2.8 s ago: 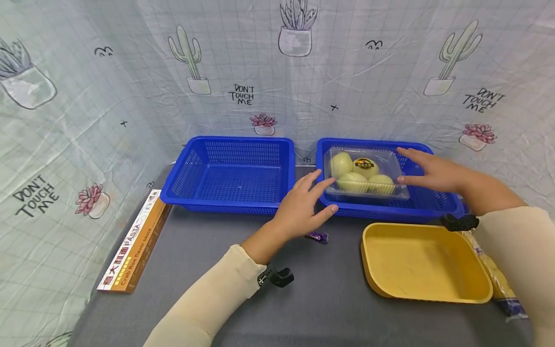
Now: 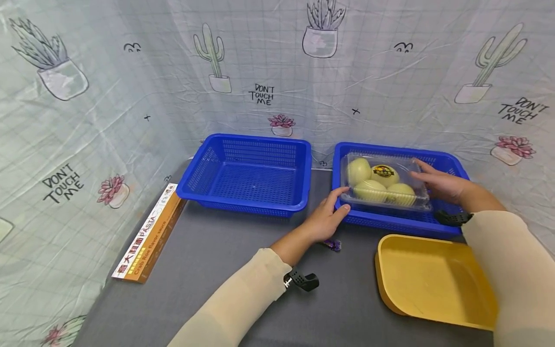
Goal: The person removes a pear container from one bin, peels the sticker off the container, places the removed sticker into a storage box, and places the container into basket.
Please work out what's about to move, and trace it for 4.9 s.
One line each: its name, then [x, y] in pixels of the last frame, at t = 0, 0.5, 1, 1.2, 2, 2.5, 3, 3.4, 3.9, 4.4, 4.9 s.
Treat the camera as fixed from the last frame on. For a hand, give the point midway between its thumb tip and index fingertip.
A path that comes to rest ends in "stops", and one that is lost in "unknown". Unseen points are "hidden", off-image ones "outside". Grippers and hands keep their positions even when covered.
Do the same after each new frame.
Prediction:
clear plastic container of pears: [382, 181] [386, 179] [388, 178] [388, 176] [393, 172] [405, 167] [398, 177] [374, 190] [342, 203] [303, 215] [266, 226]
left hand: [348, 197] [348, 196] [349, 196] [348, 196] [346, 194] [353, 184] [336, 171] [316, 169] [287, 186] [248, 200] [210, 215]
right hand: [412, 166] [415, 162] [415, 160] [416, 159] [425, 156] [444, 150] [439, 159] [421, 171] [389, 182] [346, 193] [309, 204]

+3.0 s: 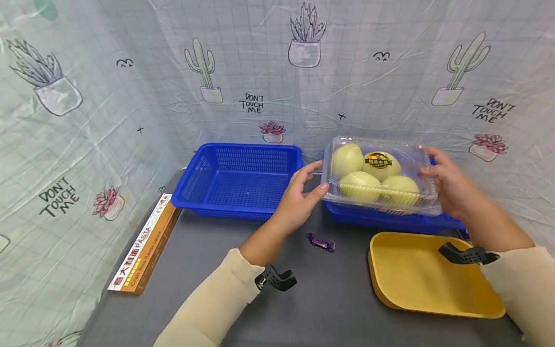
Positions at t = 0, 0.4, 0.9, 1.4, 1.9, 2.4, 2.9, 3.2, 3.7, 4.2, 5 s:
clear plastic container of pears: [380, 175] [359, 188] [330, 202] [294, 215] [260, 227] [236, 248] [234, 255] [231, 261] stops
left hand: [324, 173] [305, 172] [278, 188] [242, 204] [205, 219] [185, 240] [186, 255] [186, 256] [190, 258] stops
right hand: [419, 158] [403, 169] [373, 181] [334, 193] [300, 205] [274, 225] [269, 236] [267, 240] [267, 242] [269, 238] [244, 250]

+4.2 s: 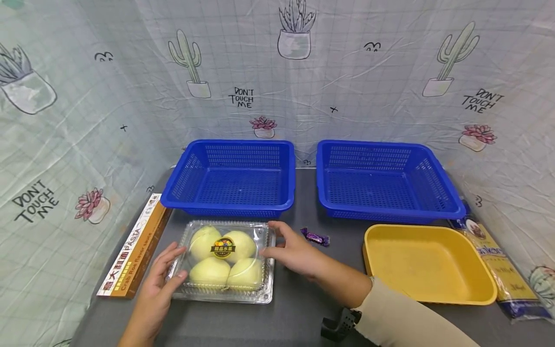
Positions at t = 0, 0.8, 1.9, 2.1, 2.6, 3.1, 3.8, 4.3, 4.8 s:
round black and yellow sticker: [223, 248] [223, 248] [220, 251] [220, 251] [216, 250] [213, 250] [198, 283] [223, 268] [283, 250]
right hand: [262, 237] [237, 250] [236, 252] [236, 250] [231, 252] [221, 256] [210, 276] [235, 261] [292, 243]

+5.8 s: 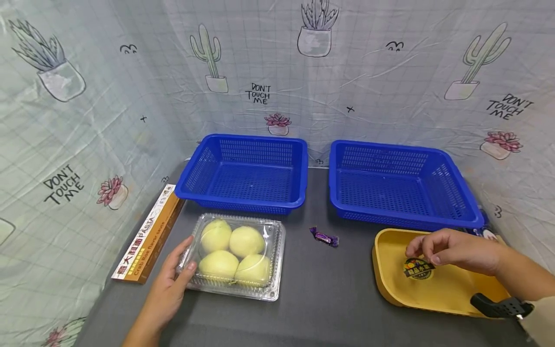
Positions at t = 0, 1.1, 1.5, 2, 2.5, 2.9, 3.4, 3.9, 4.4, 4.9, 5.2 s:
round black and yellow sticker: [418, 268] [409, 281] stops
left hand: [190, 250] [191, 251] [183, 247] [171, 223] [166, 197] [170, 184] [182, 181] [190, 182] stops
right hand: [431, 261] [420, 274] [416, 265] [394, 253] [367, 239] [337, 237] [307, 236] [286, 234] [272, 235] [268, 239] [268, 240]

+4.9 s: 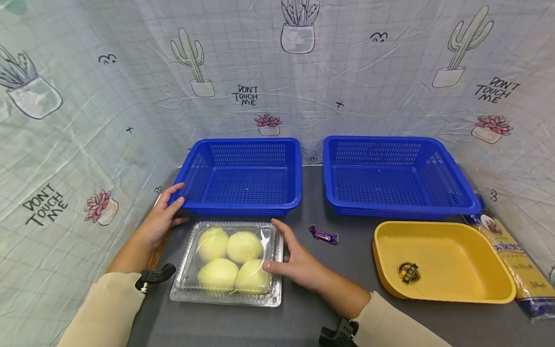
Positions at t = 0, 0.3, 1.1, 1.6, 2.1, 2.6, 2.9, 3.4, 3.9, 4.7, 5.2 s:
clear plastic container of pears: [230, 263] [230, 264] [230, 265] [229, 266] [234, 266] [244, 254] [253, 221] [255, 159] [246, 147] [241, 161] [239, 168]
right hand: [266, 242] [266, 243] [268, 244] [268, 243] [272, 239] [289, 220] [301, 188] [302, 136] [286, 129] [272, 139] [265, 146]

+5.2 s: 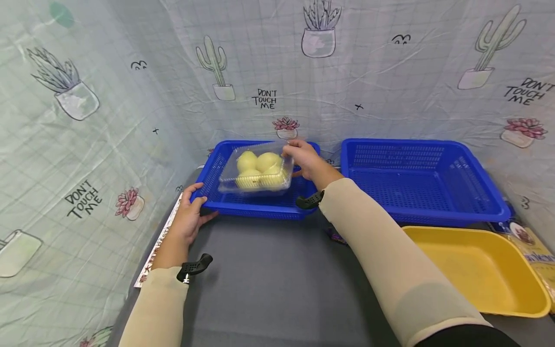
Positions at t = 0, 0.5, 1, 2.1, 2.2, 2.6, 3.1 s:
right hand: [283, 148] [276, 150] [275, 152] [280, 160] [281, 161] [282, 157] [295, 143]

